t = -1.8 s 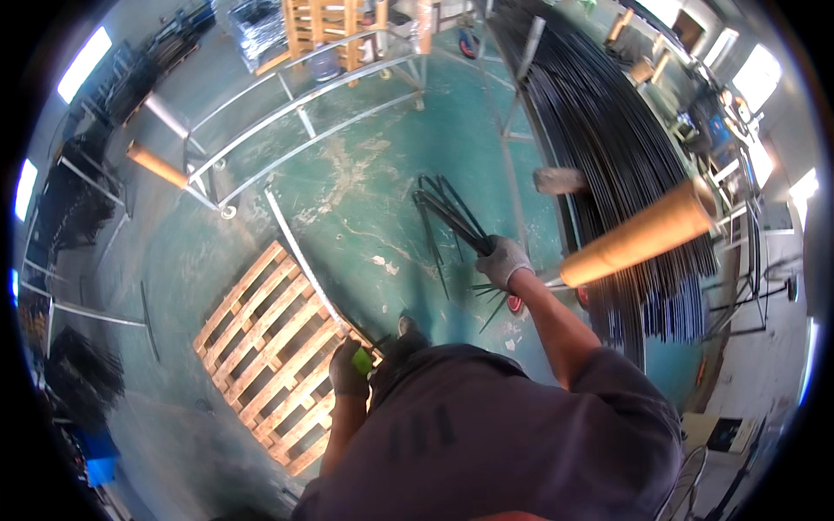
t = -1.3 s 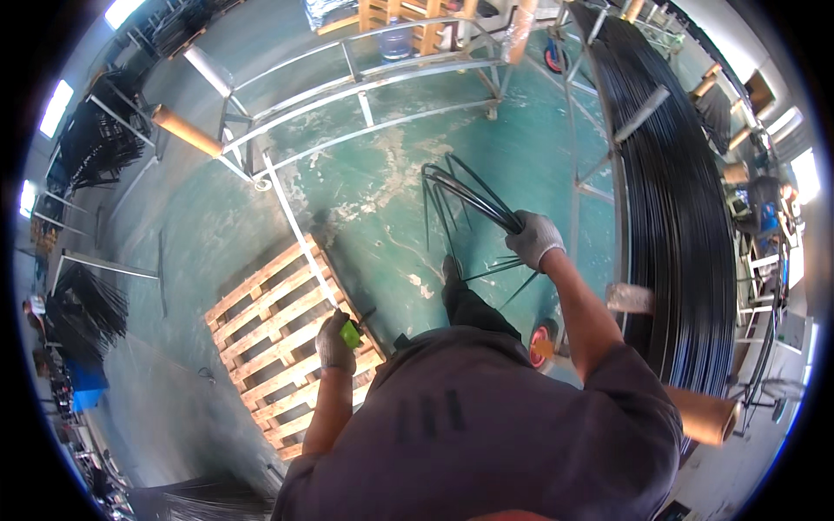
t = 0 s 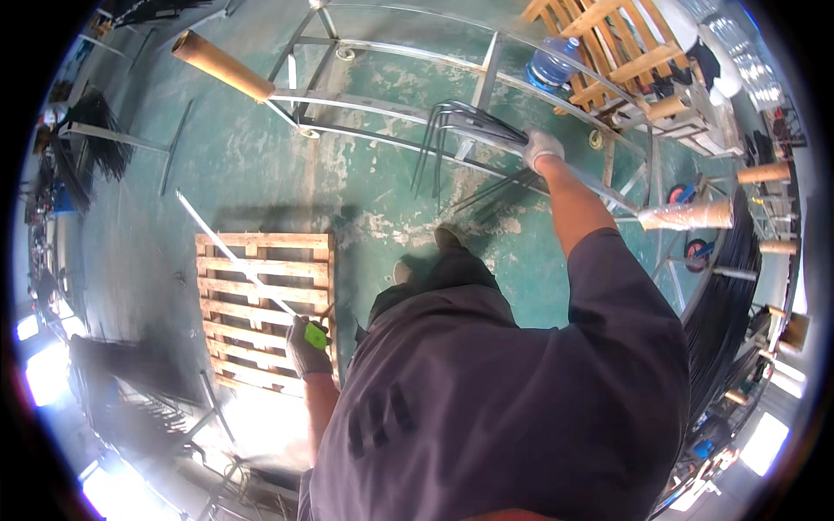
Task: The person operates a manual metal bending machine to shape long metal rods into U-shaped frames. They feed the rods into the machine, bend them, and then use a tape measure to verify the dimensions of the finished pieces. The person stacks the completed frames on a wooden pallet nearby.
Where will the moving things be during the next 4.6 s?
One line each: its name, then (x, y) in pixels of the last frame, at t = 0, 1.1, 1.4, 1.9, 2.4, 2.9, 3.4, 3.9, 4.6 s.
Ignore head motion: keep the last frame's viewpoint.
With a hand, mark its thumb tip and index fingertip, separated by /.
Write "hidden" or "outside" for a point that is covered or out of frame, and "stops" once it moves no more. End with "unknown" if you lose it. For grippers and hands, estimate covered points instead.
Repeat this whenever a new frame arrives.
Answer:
bunch of bent black metal rods: (480, 128) (483, 89) (418, 139) (418, 139) hidden hidden hidden hidden hidden
green tape measure: (314, 336) (388, 334) (390, 351) (378, 440) (343, 490) (328, 513) outside outside outside
left hand: (295, 317)/(309, 318) (366, 317)/(377, 317) (371, 341)/(379, 341) (368, 439)/(376, 433) (336, 489)/(342, 486) (322, 514)/(326, 509) outside outside outside
right hand: (526, 145)/(524, 132) (518, 117)/(523, 96) (459, 176)/(458, 152) (326, 397)/(320, 390) (284, 479)/(288, 474) (269, 503)/(268, 498) outside outside outside

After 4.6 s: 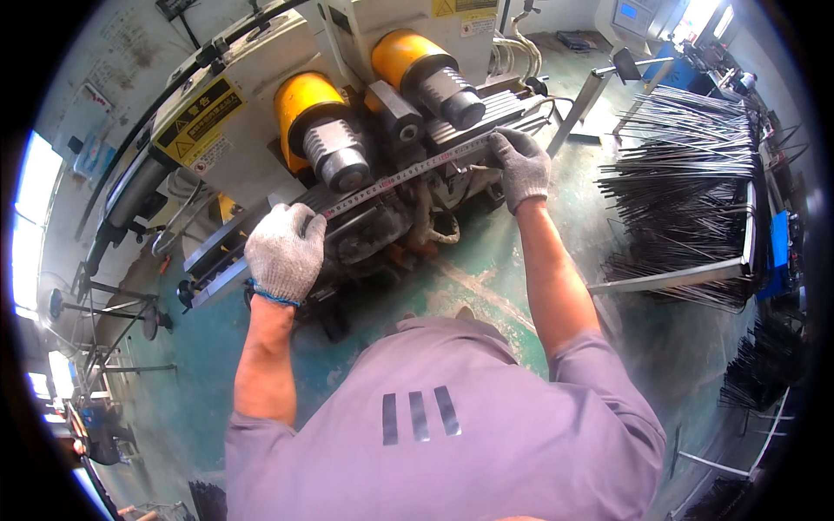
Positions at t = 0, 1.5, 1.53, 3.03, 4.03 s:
green tape measure: (305, 224) (292, 226) (293, 226) (287, 200) hidden
left hand: (319, 219)/(311, 221) (307, 221)/(298, 223) (308, 221)/(299, 223) (316, 207)/(300, 191) (341, 137)/(333, 132)
right hand: (494, 138)/(494, 133) (487, 120)/(489, 116) (488, 121)/(490, 117) (462, 235)/(462, 232) outside

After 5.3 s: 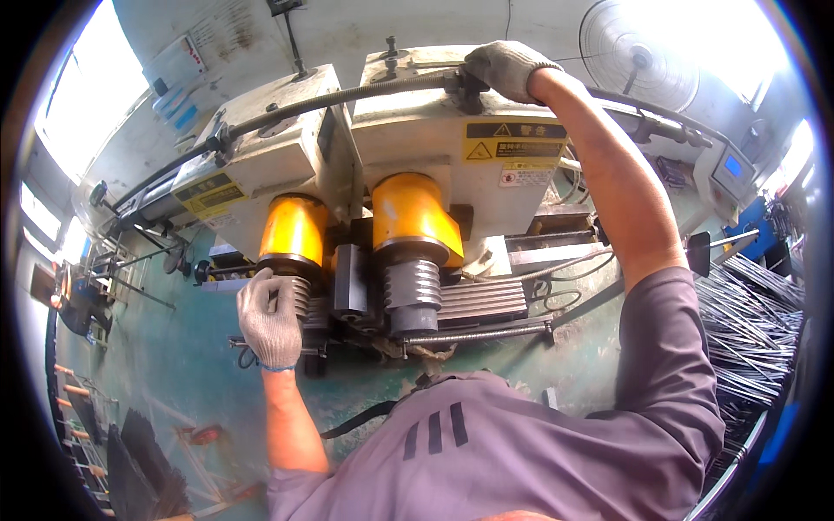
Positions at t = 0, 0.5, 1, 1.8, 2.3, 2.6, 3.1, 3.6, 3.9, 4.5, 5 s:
left hand: (289, 286)/(282, 284) (287, 291)/(281, 287) (283, 290)/(278, 287) (261, 308)/(258, 310) (517, 367)/(519, 360) (591, 309)/(594, 301) (594, 288)/(593, 278) (561, 261)/(556, 247) (564, 255)/(560, 247) stops
right hand: (471, 70)/(474, 69) (483, 90)/(472, 89) (488, 87)/(486, 67) (654, 191)/(657, 176) (622, 348)/(622, 348) (638, 331)/(638, 333) (635, 292)/(637, 290) (625, 229)/(623, 215) (611, 226)/(608, 219) (605, 206)/(605, 205) (606, 215)/(605, 213)

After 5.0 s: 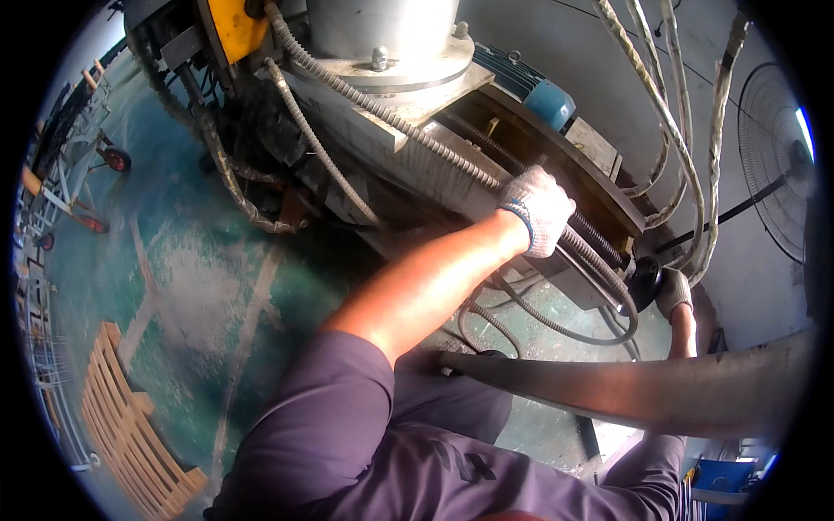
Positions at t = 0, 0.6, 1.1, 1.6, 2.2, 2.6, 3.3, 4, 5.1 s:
left hand: (547, 229)/(554, 214) (551, 230)/(554, 216) (551, 232)/(554, 218) (556, 235)/(560, 219) (550, 230)/(554, 214) (548, 227)/(551, 212) (549, 225)/(552, 213) (541, 277)/(553, 249) unknown
right hand: (655, 282)/(656, 281) (628, 306)/(637, 296) (628, 287)/(630, 287) (650, 274)/(656, 267) (660, 282)/(660, 280) (623, 307)/(624, 305) (656, 290)/(658, 294) (600, 369)/(595, 344) (341, 379)/(343, 388)

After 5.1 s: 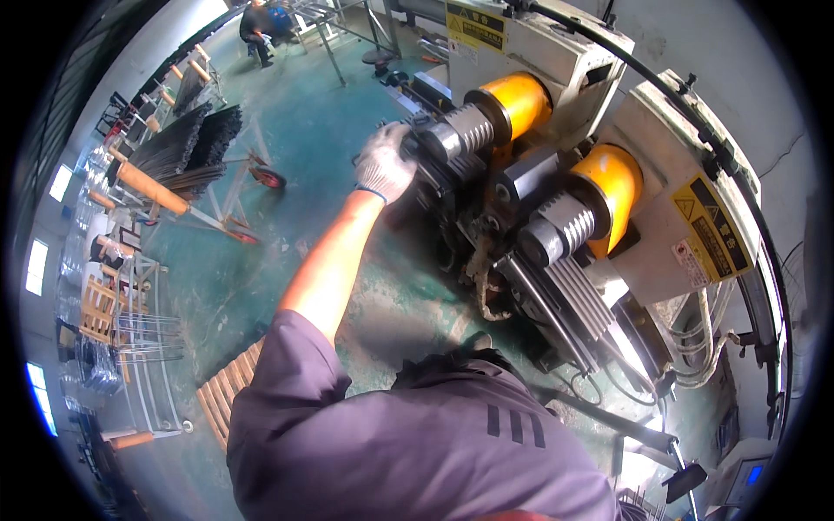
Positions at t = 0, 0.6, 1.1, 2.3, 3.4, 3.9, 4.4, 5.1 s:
green tape measure: hidden (432, 133) (407, 214) (385, 136) (407, 128) (404, 127) (401, 123) (395, 279)
left hand: (410, 156)/(407, 128) (427, 152)/(438, 139) (402, 226)/(425, 204) (395, 153)/(403, 141) (410, 135)/(411, 129) (408, 134)/(409, 128) (406, 132)/(408, 126) (403, 290)/(404, 286)
right hand: (532, 410)/(531, 414) (503, 394)/(498, 394) (432, 267)/(443, 261) (545, 290)/(559, 292) (560, 290)/(569, 296) (560, 292)/(569, 297) (559, 288)/(567, 293) (479, 372)/(487, 373)

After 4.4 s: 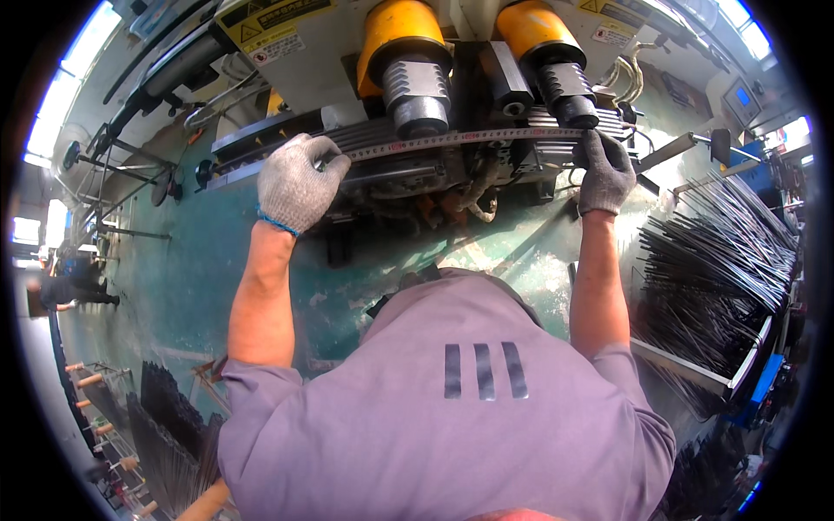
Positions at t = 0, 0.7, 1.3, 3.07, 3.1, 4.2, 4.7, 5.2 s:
green tape measure: (322, 162) (492, 271) (603, 232) (595, 117) (596, 114) stops
left hand: (342, 161)/(334, 155) (494, 271)/(487, 269) (614, 233)/(608, 236) (602, 120)/(596, 118) (601, 119)/(596, 116) stops
right hand: (590, 134)/(592, 131) (604, 240)/(604, 235) (677, 220)/(671, 221) (619, 105)/(618, 103) (620, 102)/(620, 101) (617, 102)/(616, 98) (617, 91)/(613, 93) (623, 102)/(622, 97)

